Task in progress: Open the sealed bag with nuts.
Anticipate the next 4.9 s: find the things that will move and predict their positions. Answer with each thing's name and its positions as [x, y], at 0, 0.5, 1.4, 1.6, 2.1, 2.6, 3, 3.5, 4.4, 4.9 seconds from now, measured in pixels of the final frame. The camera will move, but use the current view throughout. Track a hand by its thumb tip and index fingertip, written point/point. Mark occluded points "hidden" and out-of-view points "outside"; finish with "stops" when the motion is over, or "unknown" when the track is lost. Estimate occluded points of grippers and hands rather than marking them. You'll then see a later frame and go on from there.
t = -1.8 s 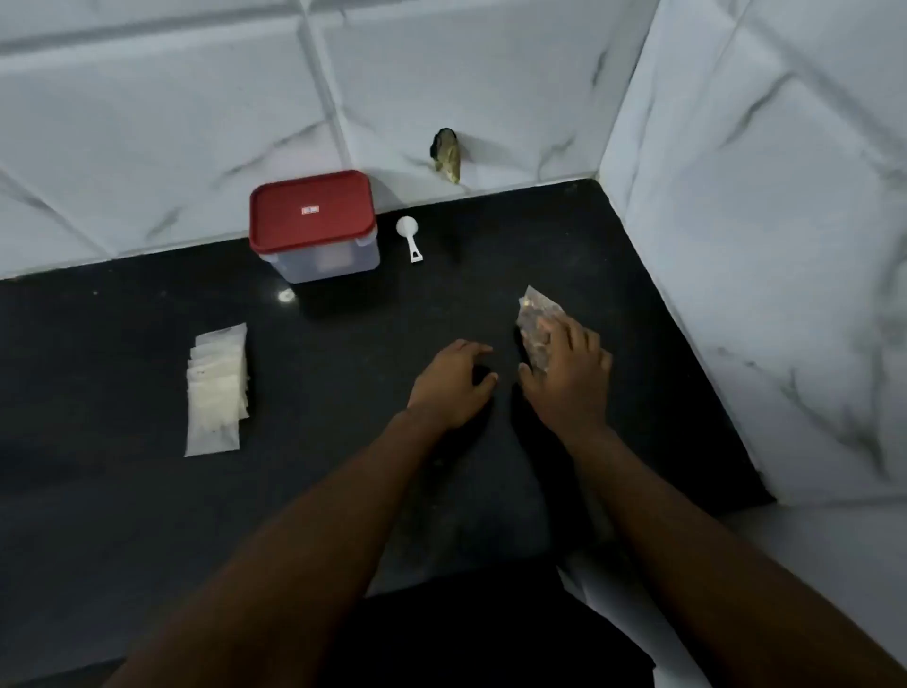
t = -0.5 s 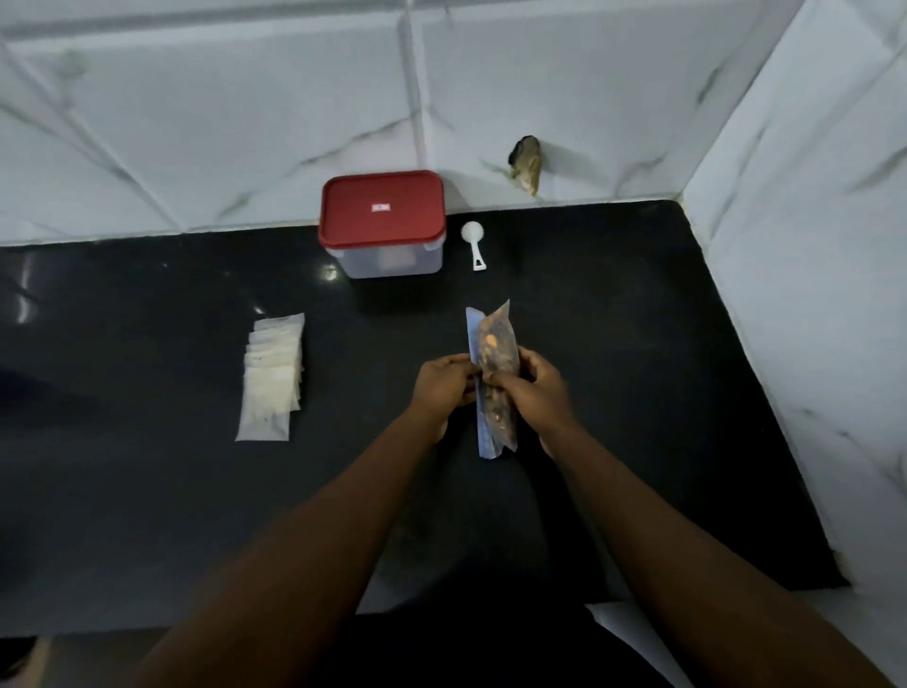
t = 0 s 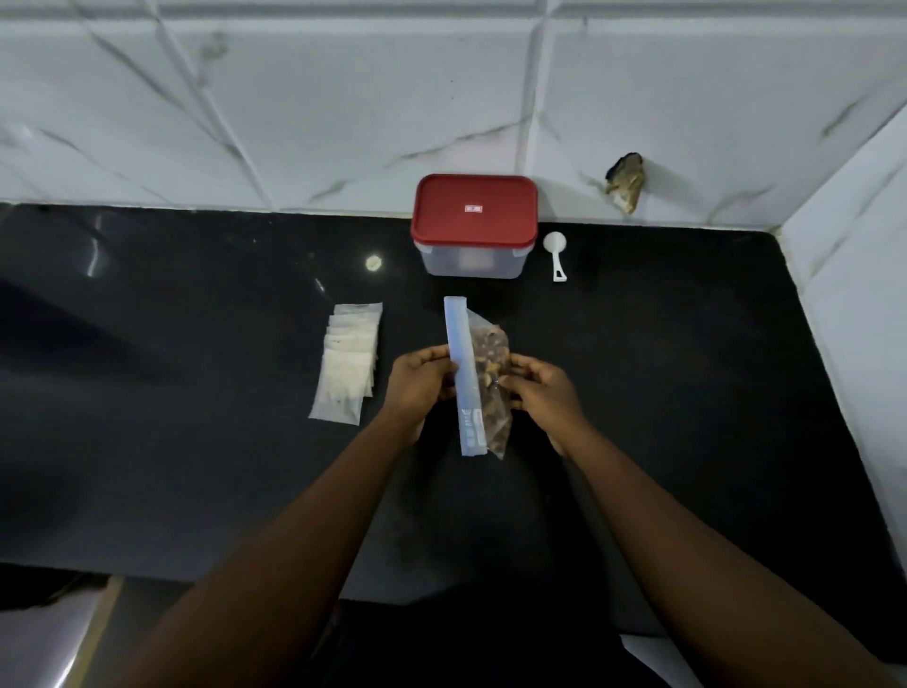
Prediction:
left hand: [452, 365]/[463, 354] [470, 366]/[471, 348] [476, 343]/[490, 340] [479, 332]/[493, 340] [473, 311]/[489, 330] [448, 341]/[464, 344] [445, 352]/[465, 350] [467, 337]/[470, 333] [445, 329]/[456, 344] [436, 385]/[448, 394]
right hand: [504, 380]/[502, 359] [480, 361]/[485, 353] [486, 352]/[500, 334] [491, 341]/[489, 336] [486, 329]/[486, 327] [530, 354]/[518, 351] [548, 369]/[530, 364] [502, 349]/[507, 341] [529, 336]/[518, 359] [514, 385]/[502, 390]

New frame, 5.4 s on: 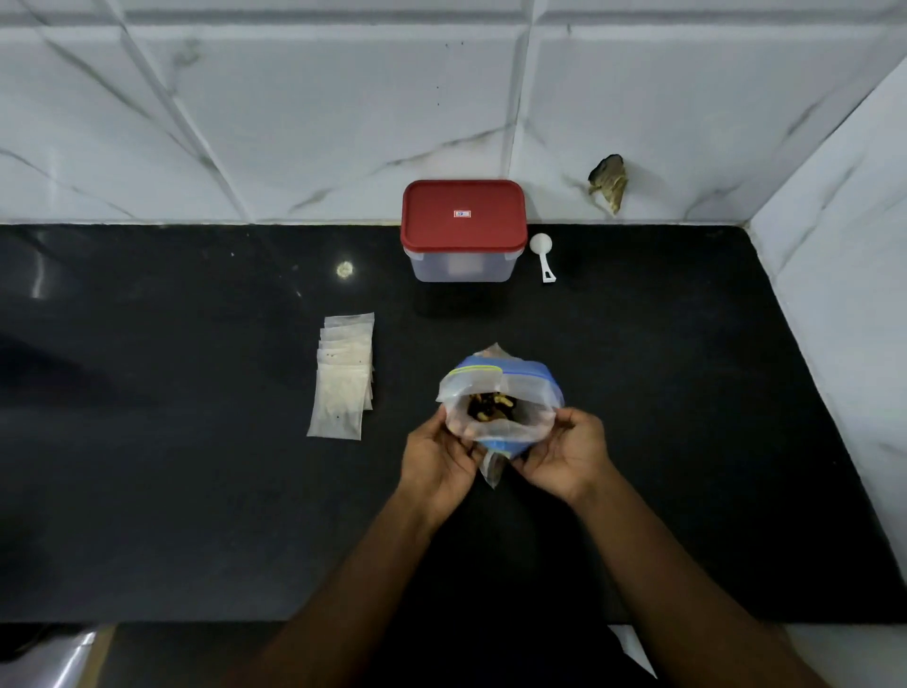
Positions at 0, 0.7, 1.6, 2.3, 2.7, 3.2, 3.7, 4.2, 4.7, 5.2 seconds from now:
left hand: [452, 406]/[473, 404] [462, 387]/[462, 376] [455, 366]/[470, 376] [468, 427]/[477, 426] [462, 415]/[478, 408] [477, 423]/[479, 438] [492, 432]/[495, 421] [487, 451]/[490, 433] [482, 382]/[473, 370] [480, 379]/[495, 384]
right hand: [544, 412]/[511, 402] [519, 380]/[521, 367] [526, 364]/[524, 383] [544, 414]/[530, 414] [552, 420]/[529, 408] [537, 404]/[542, 421] [552, 410]/[536, 407] [548, 422]/[528, 421] [527, 389]/[534, 378] [535, 368]/[528, 385]

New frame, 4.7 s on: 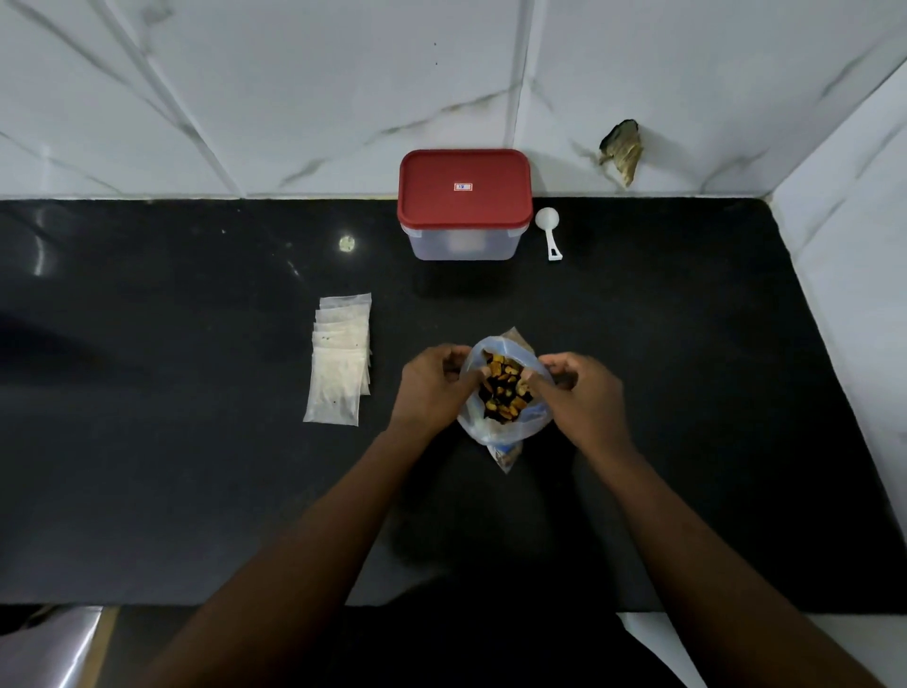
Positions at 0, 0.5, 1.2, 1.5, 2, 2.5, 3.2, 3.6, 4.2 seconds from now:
blue-rimmed zip bag of nuts: [505, 393] [515, 399] [514, 402] [522, 399] [520, 407] [549, 402] [618, 386] [631, 385] [634, 380]
left hand: [482, 368]/[473, 354] [481, 364]/[496, 368] [488, 424]/[478, 425] [481, 423]/[487, 421] [465, 382]/[489, 389] [492, 363]/[531, 384] [572, 339]/[607, 365] [591, 340]/[621, 363] [575, 363]/[569, 352]
right hand: [530, 375]/[538, 363] [538, 352]/[531, 369] [546, 415]/[541, 421] [568, 410]/[551, 410] [577, 386]/[552, 393] [607, 384]/[584, 393] [683, 368]/[659, 377] [700, 365]/[676, 373] [659, 361]/[673, 339]

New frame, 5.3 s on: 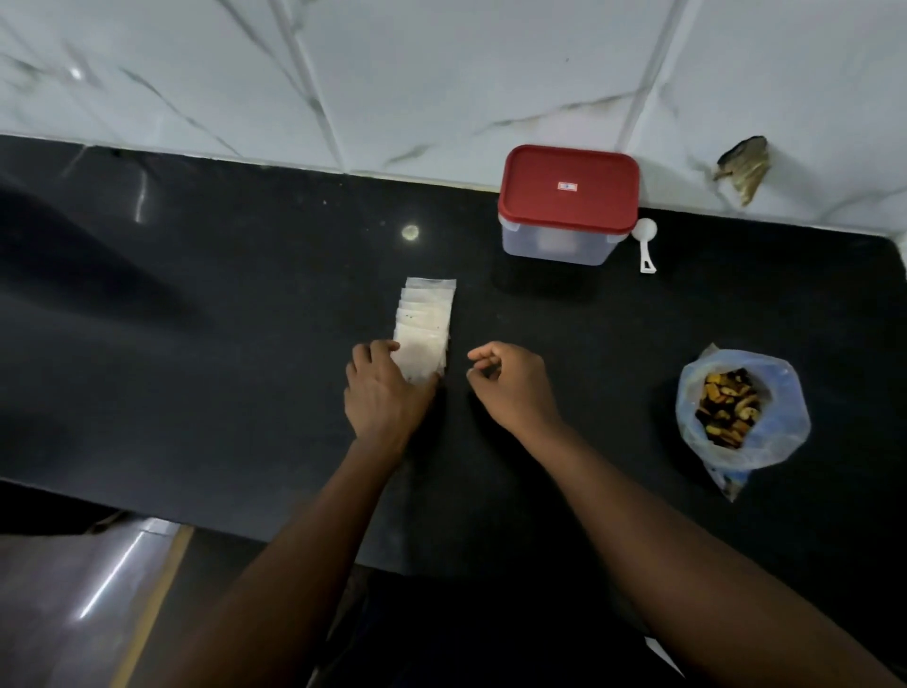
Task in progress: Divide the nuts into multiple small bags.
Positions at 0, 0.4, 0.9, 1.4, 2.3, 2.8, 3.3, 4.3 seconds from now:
small clear plastic bag: [418, 360] [416, 355] [436, 351] [515, 363] [616, 391] [629, 396] [628, 396] [607, 389]
left hand: [439, 377]/[391, 345] [443, 377]/[386, 339] [457, 383]/[412, 328] [528, 395]/[505, 329] [634, 386]/[616, 383] [622, 378]/[620, 377] [655, 439]/[645, 360] [628, 422]/[623, 356]
right hand: [475, 371]/[471, 359] [445, 353]/[445, 338] [459, 333]/[454, 333] [520, 366]/[529, 363] [621, 400]/[619, 392] [643, 394]/[647, 386] [646, 380]/[646, 371] [632, 406]/[632, 389]

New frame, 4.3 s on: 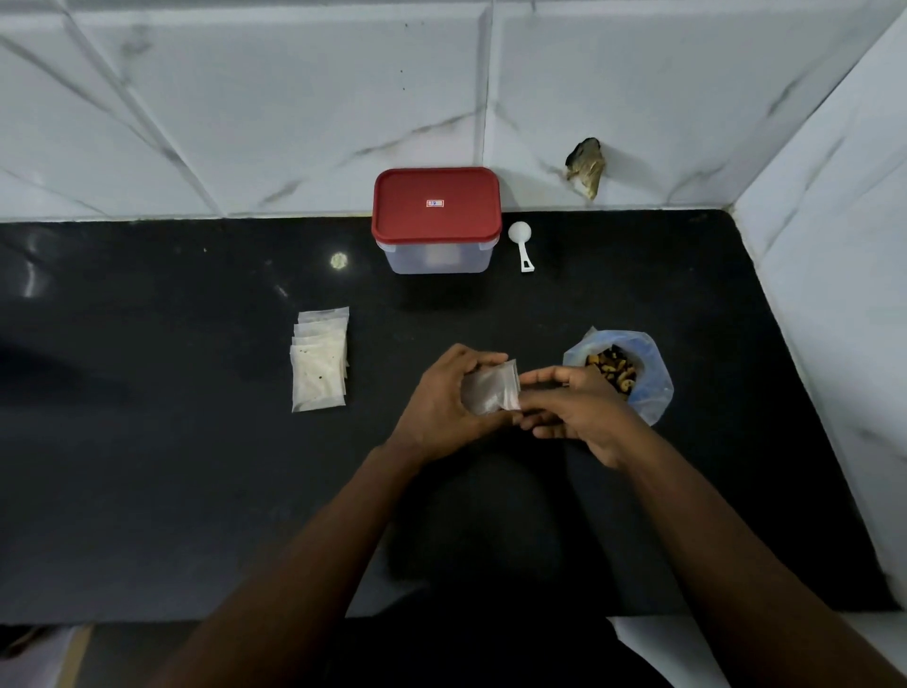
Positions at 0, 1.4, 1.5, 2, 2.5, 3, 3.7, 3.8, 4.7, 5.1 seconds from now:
small clear plastic bag: [490, 389] [478, 363] [476, 354] [482, 323] [492, 307] [526, 353] [567, 416] [569, 416] stops
white measuring spoon: [522, 244] [522, 244] [522, 244] [520, 241] [518, 246] [603, 285] [636, 363] [629, 363] [632, 381] [623, 383]
left hand: [513, 417]/[501, 355] [508, 377]/[487, 345] [503, 364]/[486, 336] [504, 329]/[488, 302] [513, 312]/[495, 285] [551, 360]/[537, 328] [597, 419]/[577, 391] stops
right hand: [514, 400]/[515, 384] [535, 348]/[531, 341] [538, 327]/[534, 320] [518, 264]/[528, 253] [525, 264]/[531, 257] [632, 306]/[621, 309] [649, 385]/[654, 372] [639, 382]/[642, 370] [649, 388]/[652, 380] [643, 389]/[648, 383]

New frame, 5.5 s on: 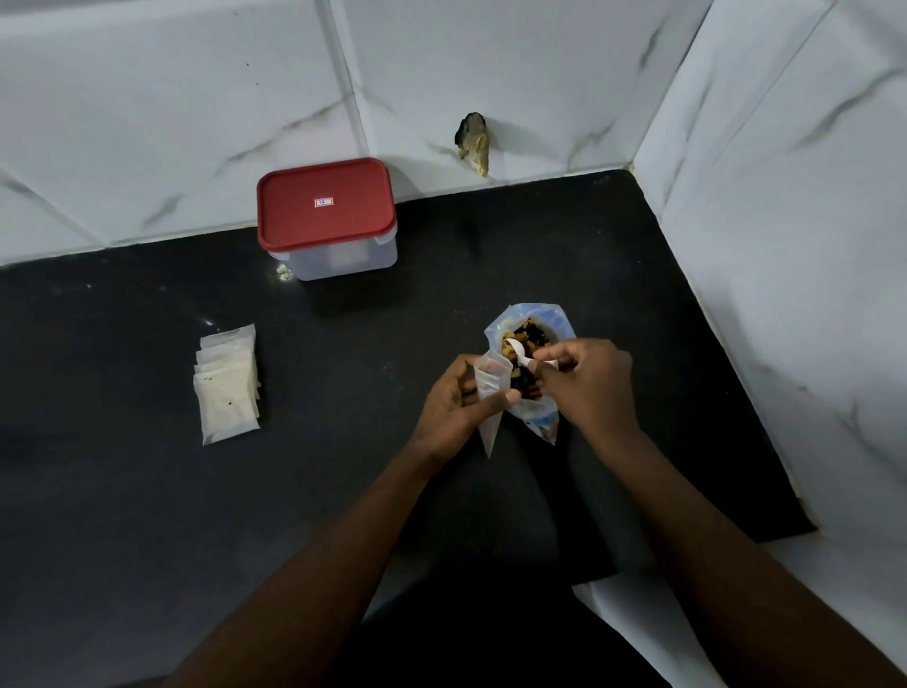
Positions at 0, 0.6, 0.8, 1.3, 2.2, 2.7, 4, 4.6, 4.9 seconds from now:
small clear plastic bag: [492, 392] [490, 393] [488, 394] [476, 385] [467, 374] [463, 376] [482, 400] [471, 391] [473, 387]
white measuring spoon: [526, 359] [528, 362] [520, 359] [537, 347] [478, 366] [487, 368] [536, 378] [536, 372] [531, 370]
left hand: [508, 397]/[497, 371] [505, 400]/[495, 371] [505, 402]/[494, 372] [495, 400]/[478, 355] [487, 385]/[471, 345] [490, 395]/[467, 339] [494, 417]/[497, 387] [485, 406]/[479, 361] [486, 403]/[489, 379]
right hand: [538, 364]/[537, 353] [551, 368]/[553, 358] [538, 365]/[540, 358] [565, 361]/[560, 355] [511, 384]/[505, 377] [521, 389]/[517, 382] [555, 381]/[551, 372] [559, 379]/[558, 368] [543, 378]/[542, 363]

